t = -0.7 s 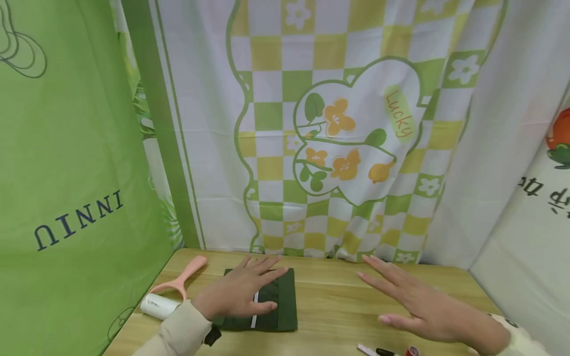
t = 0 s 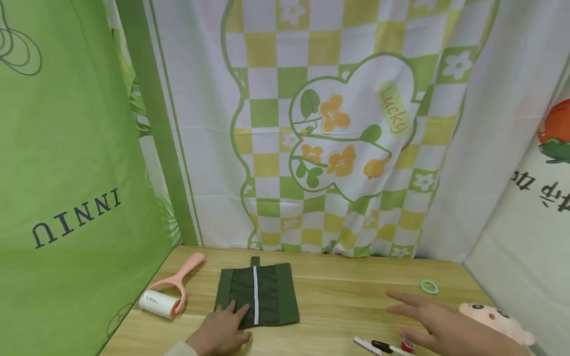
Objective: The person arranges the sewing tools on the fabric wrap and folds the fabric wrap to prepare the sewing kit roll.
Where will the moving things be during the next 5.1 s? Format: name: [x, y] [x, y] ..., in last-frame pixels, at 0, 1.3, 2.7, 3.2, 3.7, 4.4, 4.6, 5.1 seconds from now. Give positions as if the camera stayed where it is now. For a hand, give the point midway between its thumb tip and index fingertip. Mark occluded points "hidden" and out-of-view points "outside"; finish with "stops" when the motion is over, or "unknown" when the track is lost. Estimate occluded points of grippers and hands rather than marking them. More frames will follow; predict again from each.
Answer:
dark green fabric wrap: [257, 295] [267, 300] [285, 321] [293, 331] stops
blue-handled scissors: hidden hidden outside outside outside [335, 323] [316, 315] [286, 274]
left hand: [256, 317] [281, 292] [267, 320] [272, 318] [269, 310] [263, 320] [267, 318] [270, 316]
right hand: [393, 318] [415, 333] outside unknown

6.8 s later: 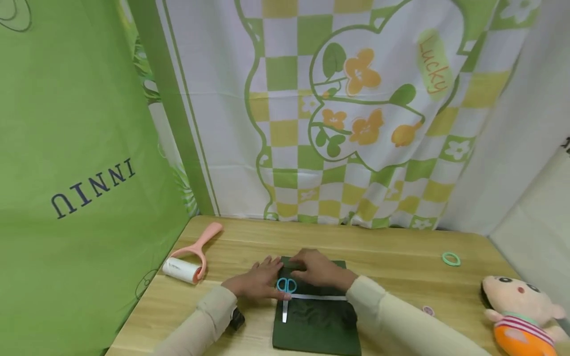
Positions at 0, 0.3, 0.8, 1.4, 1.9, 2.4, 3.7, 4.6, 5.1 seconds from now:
red thread spool: [427, 311] [427, 311] [427, 311] [425, 311] [393, 272] [300, 282] [301, 291] [300, 296] [299, 296]
left hand: [290, 276] [297, 289] unknown
right hand: [296, 266] [381, 251] [422, 302] [418, 314] [393, 270] [300, 278] [306, 286] [309, 283] [398, 281]

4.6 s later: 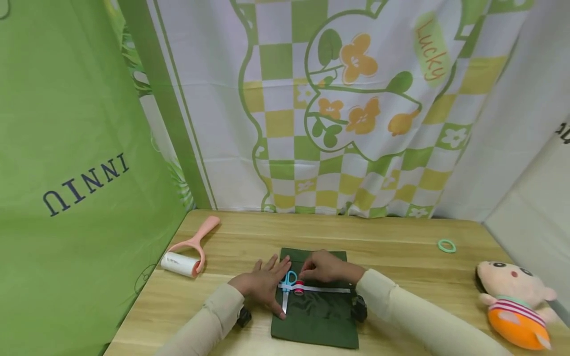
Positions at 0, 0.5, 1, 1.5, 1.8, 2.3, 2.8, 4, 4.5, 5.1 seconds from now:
black and white thread snips: [414, 306] [414, 306] [412, 304] [403, 272] [355, 246] [311, 256] [308, 265] [309, 296] stops
small pink and white sewing tool: [384, 301] [384, 301] [384, 301] [384, 301] [384, 301] [384, 301] [384, 301] [384, 301] [381, 299] [362, 272]
right hand: [307, 274] [395, 270] [403, 302] [389, 258] [348, 231] [311, 239] [310, 249] [345, 255] [382, 299] [355, 265]

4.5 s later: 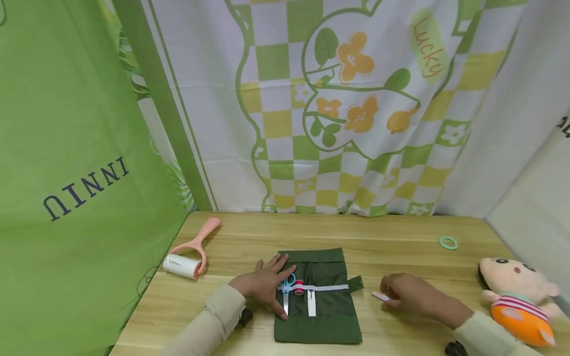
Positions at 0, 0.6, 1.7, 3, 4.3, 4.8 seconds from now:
small pink and white sewing tool: [383, 298] [362, 271] [323, 284] [321, 282] stops
right hand: [384, 298] [356, 263] [324, 276] stops

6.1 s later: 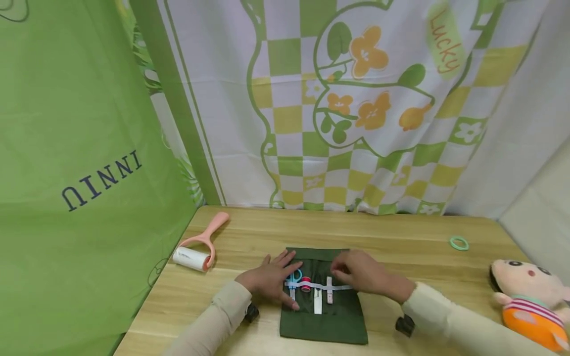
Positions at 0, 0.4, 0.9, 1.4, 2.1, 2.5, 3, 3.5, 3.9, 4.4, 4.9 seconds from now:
dark green fabric wrap: [322, 295] [323, 293] [347, 283] [345, 282] [346, 297] [343, 292] [343, 292] [339, 281] [337, 282] [337, 285] [342, 286]
left hand: [304, 278] [296, 260] [300, 313] [315, 306] [312, 297] [310, 290] [312, 302] [310, 272] [309, 270] [313, 267] [337, 275]
right hand: [334, 276] [348, 344] [374, 278] [394, 317] [397, 303] [386, 293] [386, 305] [379, 273] [374, 273] [373, 279] [347, 263]

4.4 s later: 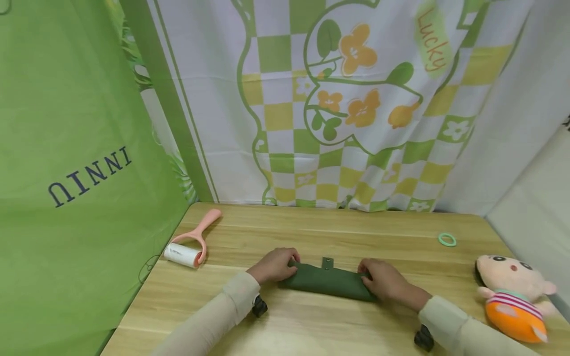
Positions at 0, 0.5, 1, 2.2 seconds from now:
left hand: [304, 264] [327, 271] [327, 270] unknown
right hand: [362, 275] [337, 259] [329, 261] unknown

